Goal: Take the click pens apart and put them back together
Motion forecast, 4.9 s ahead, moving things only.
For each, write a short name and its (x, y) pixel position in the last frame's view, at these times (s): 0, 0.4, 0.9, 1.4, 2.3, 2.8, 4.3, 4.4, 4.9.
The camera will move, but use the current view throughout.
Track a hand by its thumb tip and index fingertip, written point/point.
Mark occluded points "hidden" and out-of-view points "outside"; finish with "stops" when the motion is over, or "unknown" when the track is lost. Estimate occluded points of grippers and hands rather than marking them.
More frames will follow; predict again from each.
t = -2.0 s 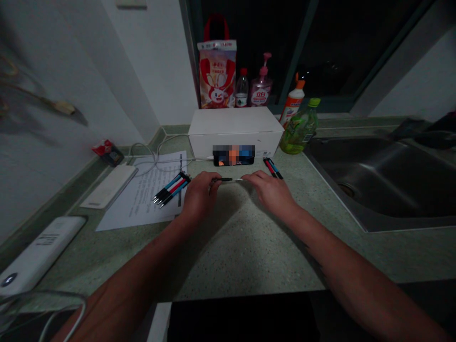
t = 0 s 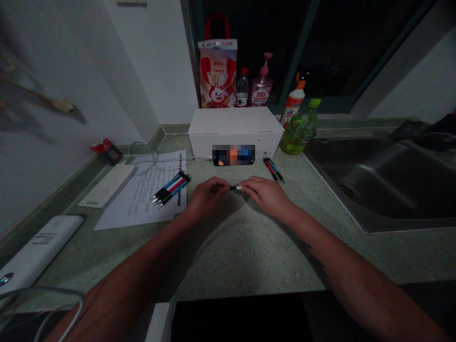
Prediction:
white click pen with black grip: (236, 188) (237, 187) (237, 187) (237, 187) (237, 188) (242, 181) (244, 184) (248, 178) (286, 156)
left hand: (227, 188)/(228, 191) (226, 187)/(228, 186) (226, 187)/(226, 186) (226, 186)/(226, 187) (224, 191)/(226, 190) (228, 193)/(227, 191) (233, 197)/(235, 196) (233, 198)/(235, 196) (225, 189)/(227, 186)
right hand: (241, 190)/(236, 189) (242, 189)/(236, 189) (241, 189)/(236, 189) (241, 189)/(237, 189) (242, 190)/(236, 190) (246, 177)/(247, 173) (247, 174)/(245, 172) (238, 183)/(237, 178) (284, 159)/(282, 158)

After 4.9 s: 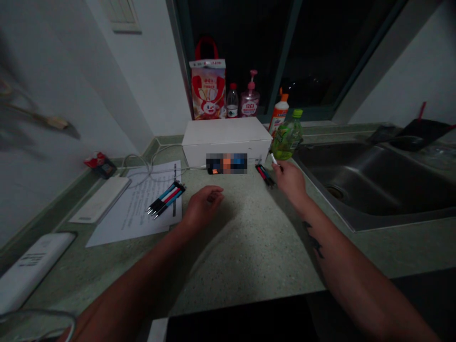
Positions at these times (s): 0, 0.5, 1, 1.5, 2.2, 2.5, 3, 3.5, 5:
white click pen with black grip: (276, 162) (271, 174) (269, 172) (272, 176) stops
blue click pen (barrel): (170, 202) (170, 202) (193, 199) (216, 196) (232, 197) (235, 194) stops
black pen grip section: hidden hidden hidden hidden (222, 198) (223, 198) (225, 196) (223, 198) (230, 213)
left hand: (220, 197)/(222, 194) (207, 188)/(208, 185) (177, 193)/(178, 194) (211, 202)/(215, 198) (219, 199)/(224, 196) (221, 201)/(224, 198) (220, 198)/(222, 203) (223, 202)/(226, 197) (228, 205)/(228, 195)
right hand: (274, 166)/(273, 164) (275, 175)/(275, 175) (273, 174)/(273, 174) (233, 195)/(230, 191) (236, 198)/(233, 199) (237, 196)/(233, 196) (237, 196)/(233, 195) (236, 197)/(231, 196) (235, 192)/(230, 192)

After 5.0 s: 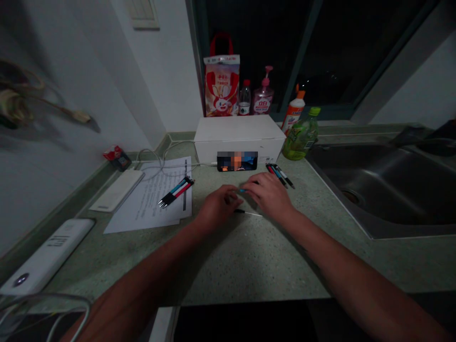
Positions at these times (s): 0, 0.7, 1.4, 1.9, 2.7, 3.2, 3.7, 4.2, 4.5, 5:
black pen grip section: (239, 211) (239, 211) (239, 211) (239, 211) (223, 190) (225, 194) (223, 192) (224, 195) (225, 198) (231, 194)
thin white ink refill: (253, 214) (253, 214) (253, 214) (252, 212) (242, 186) (241, 191) (241, 188) (241, 194) (243, 204) (242, 203)
left hand: (237, 202)/(238, 192) (237, 200)/(239, 196) (230, 201)/(237, 199) (235, 208)/(238, 204) (221, 194)/(226, 190) (227, 195)/(229, 197) (226, 193)/(228, 195) (226, 195)/(228, 199) (226, 198)/(228, 201) (234, 199)/(234, 190)
right hand: (245, 189)/(240, 190) (242, 194)/(235, 194) (248, 197)/(245, 192) (242, 197)/(239, 193) (254, 185)/(251, 187) (250, 189)/(245, 192) (250, 186)/(246, 189) (250, 193)/(248, 196) (251, 200)/(250, 203) (242, 197)/(235, 192)

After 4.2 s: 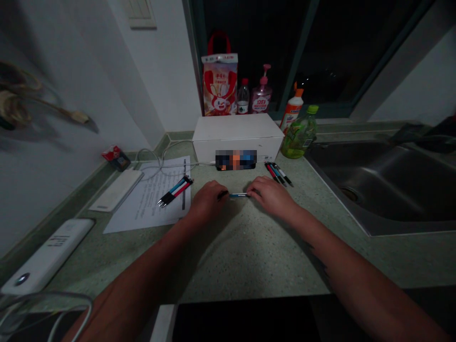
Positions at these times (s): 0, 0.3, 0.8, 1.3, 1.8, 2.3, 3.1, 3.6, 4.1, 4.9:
black pen grip section: (223, 194) (224, 197) (229, 194) (238, 189) (242, 188) (237, 193) (242, 191) (244, 207) (243, 195) (243, 194)
thin white ink refill: (239, 193) (241, 203) stops
left hand: (224, 195)/(227, 198) (225, 197)/(227, 200) (233, 198)/(233, 189) (228, 192)/(231, 191) (226, 191)/(230, 192) (229, 193)/(232, 195) (228, 193)/(232, 194) (217, 200)/(220, 200) (230, 196)/(231, 196) (234, 197)/(233, 197)
right hand: (249, 192)/(247, 195) (250, 199)/(249, 202) (241, 196)/(234, 191) (245, 188)/(244, 193) (243, 190)/(239, 187) (240, 193)/(241, 199) (241, 194)/(240, 191) (239, 214)/(236, 207) (242, 198)/(243, 196) (240, 198)/(241, 196)

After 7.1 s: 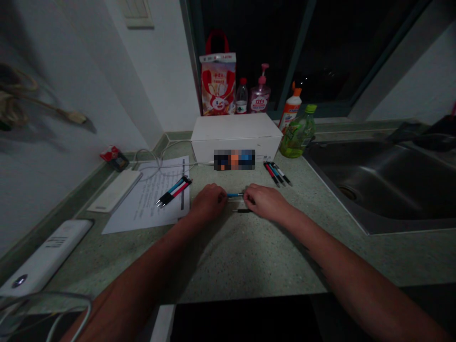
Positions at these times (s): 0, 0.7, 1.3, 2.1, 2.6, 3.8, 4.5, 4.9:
blue click pen (barrel): (236, 195) (236, 195) (236, 195) (238, 193) (237, 194) (252, 179) (243, 190) (250, 178)
thin white ink refill: (237, 200) (236, 200) (236, 202) (238, 202) (235, 202) (237, 183) (232, 190) (245, 167)
left hand: (224, 198)/(226, 201) (221, 200)/(224, 204) (225, 202)/(227, 205) (227, 197)/(230, 201) (223, 193)/(225, 197) (223, 187)/(228, 189) (227, 189)/(230, 188) (240, 213)/(242, 209)
right hand: (248, 199)/(247, 203) (248, 199)/(248, 201) (247, 201)/(245, 203) (246, 194)/(244, 194) (245, 196)/(243, 195) (253, 183)/(250, 179) (245, 192)/(241, 191) (252, 183)/(245, 171)

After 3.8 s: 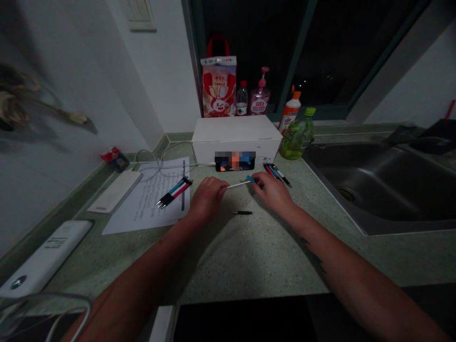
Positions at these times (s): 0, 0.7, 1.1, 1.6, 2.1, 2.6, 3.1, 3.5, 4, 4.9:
blue click pen (barrel): (252, 181) (243, 191) (251, 179) (249, 184) (247, 186) (245, 188) (242, 190) (240, 191) (240, 194) (244, 193)
black pen grip section: (244, 213) (244, 213) (243, 213) (220, 179) (223, 180) (224, 183) (232, 190) (233, 190) (232, 194) (234, 194)
thin white ink refill: (237, 184) (232, 191) (245, 169) (239, 177) (239, 182) (238, 185) hidden hidden hidden hidden
left hand: (224, 188)/(228, 190) (227, 191)/(230, 190) (240, 215)/(242, 211) (217, 182)/(219, 180) (217, 182)/(220, 182) (219, 184)/(223, 183) (225, 190)/(228, 189) (226, 191)/(229, 191) (227, 195)/(230, 195) (228, 196)/(232, 196)
right hand: (253, 184)/(250, 181) (245, 193)/(241, 192) (252, 184)/(246, 173) (251, 187)/(241, 179) (251, 190)/(240, 183) (249, 190)/(239, 185) (243, 193)/(239, 191) (242, 194)/(237, 192) (243, 194)/(237, 195) (241, 197)/(239, 196)

